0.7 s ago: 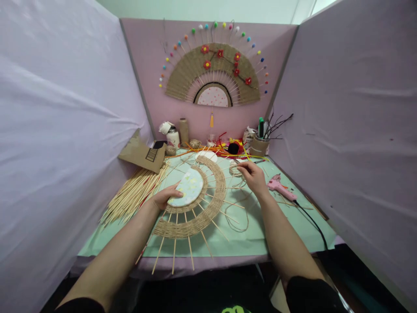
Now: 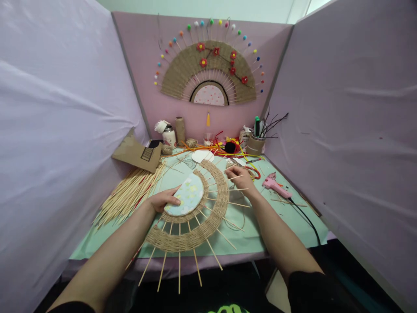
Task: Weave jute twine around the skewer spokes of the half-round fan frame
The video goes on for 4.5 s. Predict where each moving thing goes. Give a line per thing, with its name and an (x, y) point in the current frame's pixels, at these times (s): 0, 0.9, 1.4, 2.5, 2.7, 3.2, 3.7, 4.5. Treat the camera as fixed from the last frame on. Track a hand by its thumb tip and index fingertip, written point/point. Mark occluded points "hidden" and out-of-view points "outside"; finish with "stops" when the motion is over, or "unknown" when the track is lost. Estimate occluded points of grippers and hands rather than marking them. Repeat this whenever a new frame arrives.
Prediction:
half-round woven fan frame with skewer spokes: (195, 208) (199, 218) (197, 222) (198, 224) (198, 225) (199, 225) (203, 207) (204, 208)
loose length of jute twine: (237, 200) (237, 198) (238, 194) (238, 189) (239, 188) (241, 200) (240, 203) (241, 206)
left hand: (178, 205)/(193, 186) (182, 212)/(197, 197) (182, 216)/(199, 201) (182, 218)/(200, 203) (182, 219)/(201, 201) (180, 219)/(200, 202) (190, 208)/(199, 187) (210, 159)/(209, 164)
right hand: (226, 171)/(226, 174) (234, 167)/(233, 166) (239, 164)/(238, 164) (226, 160)/(229, 162) (227, 158)/(229, 158) (211, 166)/(213, 166) (217, 166)/(216, 166) (218, 170)/(216, 169)

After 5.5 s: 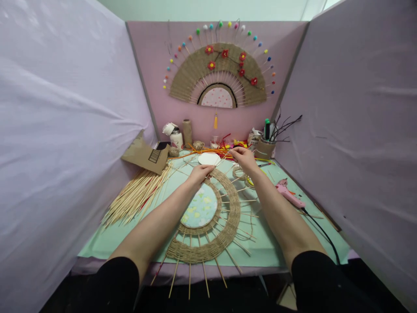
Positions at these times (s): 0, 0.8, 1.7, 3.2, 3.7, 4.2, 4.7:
half-round woven fan frame with skewer spokes: (209, 217) (203, 214) (200, 215) (201, 204) (196, 203) (193, 197) (195, 193)
loose length of jute twine: (248, 200) (243, 210) (242, 210) (242, 206) stops
left hand: (217, 167)/(217, 167) (205, 166)/(207, 165) (200, 170)/(201, 164) (193, 186)/(195, 184) (188, 182)/(189, 181) (184, 178)/(185, 177) (182, 174)/(185, 174)
right hand: (230, 151)/(231, 153) (228, 162)/(223, 175) (232, 158)/(227, 166) (229, 166)/(225, 174) (230, 163)/(228, 170) (224, 169)/(222, 166) (232, 157)/(222, 168)

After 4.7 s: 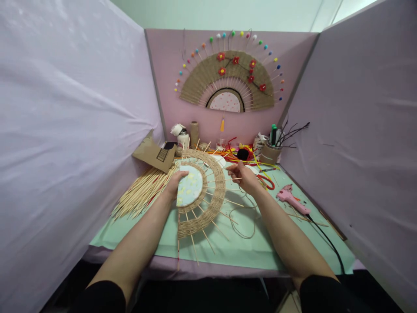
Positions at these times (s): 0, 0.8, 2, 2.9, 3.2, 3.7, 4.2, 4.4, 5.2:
half-round woven fan frame with skewer spokes: (201, 192) (199, 186) hidden (193, 175) (190, 172) (191, 172) (187, 170) (185, 168) (195, 164)
right hand: (239, 159)/(228, 169) (231, 167)/(229, 170) (231, 168)/(228, 172) (240, 162)/(237, 167) (240, 162)/(232, 166) (233, 166)/(224, 177) (230, 169)/(227, 171) (233, 167)/(230, 169) (249, 162)/(231, 175)

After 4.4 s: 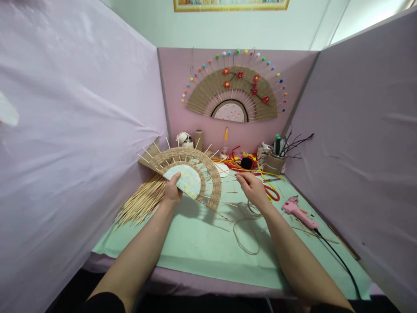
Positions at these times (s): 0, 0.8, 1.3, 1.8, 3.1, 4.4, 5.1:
half-round woven fan frame with skewer spokes: (190, 176) (200, 171) (193, 169) (184, 163) (182, 163) (193, 172) (194, 174)
left hand: (181, 172)/(180, 169) (190, 170)/(191, 165) (186, 170)/(187, 166) (181, 168)/(178, 163) (177, 168)/(174, 163) (185, 171)/(186, 166) (185, 171)/(186, 167)
right hand: (238, 176)/(235, 177) (254, 171)/(236, 184) (250, 174)/(233, 184) (239, 181)/(237, 185) (218, 201)/(214, 201) (230, 191)/(237, 196) (240, 187)/(240, 185)

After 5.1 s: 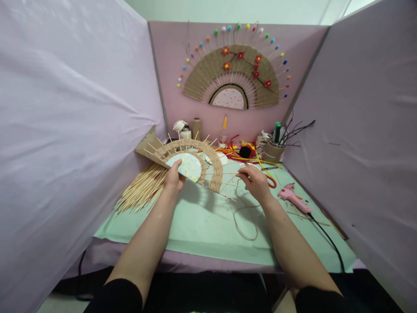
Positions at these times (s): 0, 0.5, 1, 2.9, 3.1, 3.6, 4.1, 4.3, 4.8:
half-round woven fan frame with skewer spokes: (192, 163) (196, 166) (201, 169) (188, 165) (197, 168) (201, 172) (202, 173) (204, 176) (208, 183)
loose length of jute twine: (245, 205) (246, 202) (244, 204) (251, 203) (251, 203) (247, 204) (251, 199) stops
left hand: (182, 160)/(183, 156) (184, 162)/(186, 158) (189, 163)/(192, 160) (181, 161)/(190, 158) (185, 162)/(192, 158) (189, 164)/(194, 160) (189, 164)/(194, 161) (191, 165)/(196, 162) (196, 170)/(202, 168)
right hand: (238, 175)/(238, 173) (240, 177)/(239, 177) (231, 181)/(231, 183) (245, 186)/(242, 173) (238, 186)/(230, 171) (228, 184)/(229, 189) (251, 167)/(252, 173) (249, 168)/(249, 173) (234, 177)/(235, 181)

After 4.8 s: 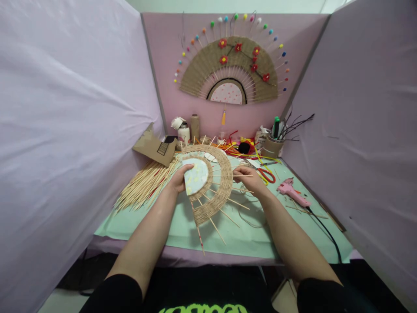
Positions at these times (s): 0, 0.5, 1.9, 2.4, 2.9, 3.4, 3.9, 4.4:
half-round woven fan frame with skewer spokes: (207, 180) (206, 176) (206, 184) (205, 184) (205, 189) (208, 192) (208, 193) (211, 197)
left hand: (194, 167)/(201, 164) (193, 165)/(198, 162) (198, 167)/(200, 165) (198, 168)/(198, 163) (200, 171)/(202, 168) (204, 172)/(207, 168) (205, 174)/(208, 170) (209, 178)/(210, 174)
right hand: (233, 172)/(234, 177) (239, 168)/(238, 171) (237, 171)/(238, 172) (238, 172)/(244, 174) (251, 164)/(252, 165) (240, 167)/(240, 170) (245, 165)/(247, 167) (258, 161)/(258, 163)

